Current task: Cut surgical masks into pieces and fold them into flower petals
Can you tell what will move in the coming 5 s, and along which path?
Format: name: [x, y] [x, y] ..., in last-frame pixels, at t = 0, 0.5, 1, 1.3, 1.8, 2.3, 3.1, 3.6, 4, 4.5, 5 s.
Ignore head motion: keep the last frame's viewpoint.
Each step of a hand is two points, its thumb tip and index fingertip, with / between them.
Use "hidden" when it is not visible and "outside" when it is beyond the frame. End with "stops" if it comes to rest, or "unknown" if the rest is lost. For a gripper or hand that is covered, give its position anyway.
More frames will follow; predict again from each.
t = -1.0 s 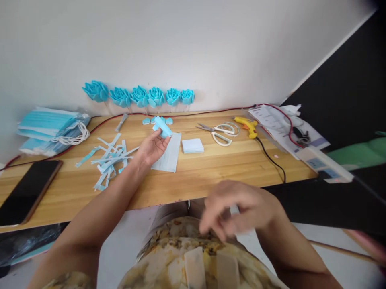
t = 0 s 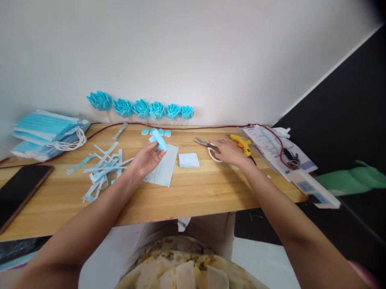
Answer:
white-handled scissors: [211, 148] [196, 147] [188, 161] stops
folded blue and white mask pieces: [159, 140] [154, 138] [155, 139] [157, 141] [167, 147] [166, 145] [166, 145] [165, 144] [163, 145] [163, 145] [169, 148]
left hand: [157, 143]/[159, 140] [152, 142]/[153, 139] [152, 143]/[154, 140] [155, 143]/[157, 141] [164, 148]/[167, 147] [164, 145]/[166, 147] [165, 144]/[164, 147] [165, 142]/[163, 144] [169, 142]/[166, 144] [168, 142]/[166, 144] [174, 148]/[173, 148]
right hand: [215, 152]/[210, 143] [202, 140]/[182, 147] [191, 158]/[174, 164] [191, 158]/[174, 164] [190, 155]/[175, 162] [194, 151]/[177, 160] [194, 151]/[175, 162] [192, 153]/[173, 163] [194, 153]/[172, 164] [193, 153]/[172, 162] [193, 153]/[174, 159]

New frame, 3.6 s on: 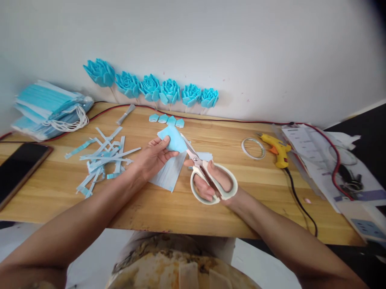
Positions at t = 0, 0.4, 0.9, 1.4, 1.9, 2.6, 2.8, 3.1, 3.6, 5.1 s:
folded blue and white mask pieces: [173, 140] [169, 141] [170, 141] [177, 147] [177, 147] [177, 146] [180, 142] [178, 143] [177, 144] [181, 152]
left hand: [173, 136]/[170, 139] [178, 139]/[173, 140] [177, 138]/[173, 139] [184, 148]/[182, 147] [183, 148]/[182, 148] [182, 147]/[181, 146] [177, 141]/[181, 143] [177, 140]/[180, 145] [177, 140]/[180, 142] [187, 151]/[186, 155]
right hand: [208, 159]/[180, 166] [211, 161]/[178, 169] [209, 161]/[178, 165] [209, 161]/[182, 162] [210, 159]/[184, 160] [210, 162]/[184, 154] [212, 158]/[190, 160] [211, 160]/[190, 159] [208, 161]/[185, 157] [213, 160]/[186, 161]

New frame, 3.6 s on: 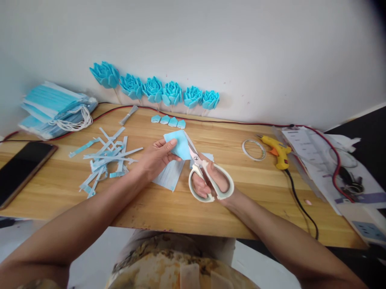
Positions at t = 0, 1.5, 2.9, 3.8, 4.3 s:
white-handled scissors: [200, 165] [201, 165] [201, 166] [198, 167] [192, 171]
folded blue and white mask pieces: [179, 144] [183, 152] [184, 155] [169, 174] [169, 176]
left hand: [179, 140]/[182, 142] [189, 151]/[187, 155] [190, 156]/[186, 161] [191, 154]/[193, 156] [195, 157]/[182, 169]
right hand: [209, 161]/[187, 157] [214, 159]/[187, 161] [213, 162]/[185, 155] [212, 162]/[181, 154] [201, 172]/[178, 159]

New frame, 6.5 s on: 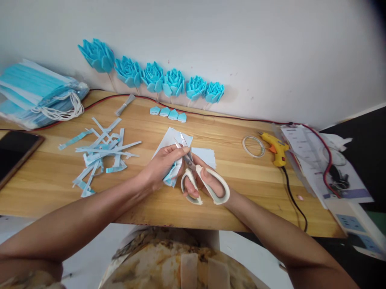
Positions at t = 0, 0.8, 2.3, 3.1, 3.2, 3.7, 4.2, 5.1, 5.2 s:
white-handled scissors: [192, 168] [194, 166] [193, 168] [195, 166] [195, 166] [193, 168] [195, 166] [206, 155] [207, 155]
folded blue and white mask pieces: [173, 172] [173, 172] [171, 170] [172, 173] [172, 172] [171, 170] [170, 170] [168, 165] [167, 165]
left hand: [195, 147]/[184, 164] [196, 147]/[181, 167] [191, 143]/[177, 168] [198, 148]/[183, 162] [198, 149]/[183, 161] [192, 142]/[174, 169] [193, 141]/[176, 166] [190, 145]/[182, 148] [191, 145]/[181, 148]
right hand: [202, 168]/[180, 151] [202, 167]/[181, 151] [202, 169]/[178, 152] [204, 167]/[182, 149] [203, 167]/[182, 149] [202, 174]/[182, 148] [203, 174]/[186, 144] [200, 158]/[206, 131] [201, 158]/[205, 131]

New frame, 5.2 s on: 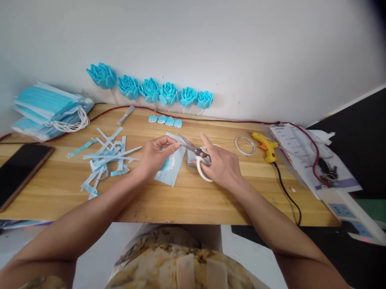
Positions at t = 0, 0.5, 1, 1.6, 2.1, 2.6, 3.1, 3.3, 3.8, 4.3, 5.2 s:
white-handled scissors: [201, 155] [228, 136] [241, 151] stops
folded blue and white mask pieces: [166, 164] [158, 154] [123, 158] [143, 165] [187, 135] [186, 142] [191, 141] [192, 139] [199, 138] [189, 140] [187, 145]
left hand: [185, 145]/[178, 149] [172, 132]/[167, 136] [132, 135]/[131, 148] [145, 142]/[143, 159] [112, 155]/[115, 150] [100, 148]/[106, 142] [160, 163]/[162, 170] [183, 155]/[184, 156] [191, 138]/[193, 138] [186, 137]/[192, 136] [191, 148]/[190, 134]
right hand: [196, 157]/[198, 134] [224, 140]/[227, 117] [240, 154]/[239, 150] [142, 169]/[150, 172] [192, 138]/[192, 140] [190, 146]/[194, 151] [194, 146]/[202, 154] [196, 145]/[202, 152] [200, 144]/[204, 152] [195, 149]/[190, 152] [200, 144]/[199, 154]

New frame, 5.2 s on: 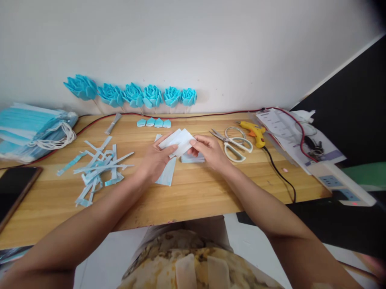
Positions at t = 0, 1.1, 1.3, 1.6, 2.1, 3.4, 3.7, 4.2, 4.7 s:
folded blue and white mask pieces: [177, 143] [178, 144] [181, 146] [183, 149] [177, 148] [165, 173] [173, 159] [179, 148] [181, 150]
left hand: [181, 145]/[179, 133] [168, 138]/[168, 125] [170, 143]/[172, 127] [187, 154]/[189, 155] [185, 150]/[176, 164] [159, 131]/[165, 136] [172, 134]/[179, 137] [177, 143]/[176, 147] [186, 148]/[181, 152]
right hand: [189, 140]/[190, 150] [190, 141]/[189, 142] [192, 139]/[192, 140] [193, 136]/[194, 136] [186, 143]/[182, 142] [170, 174]/[171, 176] [179, 157]/[179, 163] [186, 155]/[185, 157] [187, 146]/[185, 150]

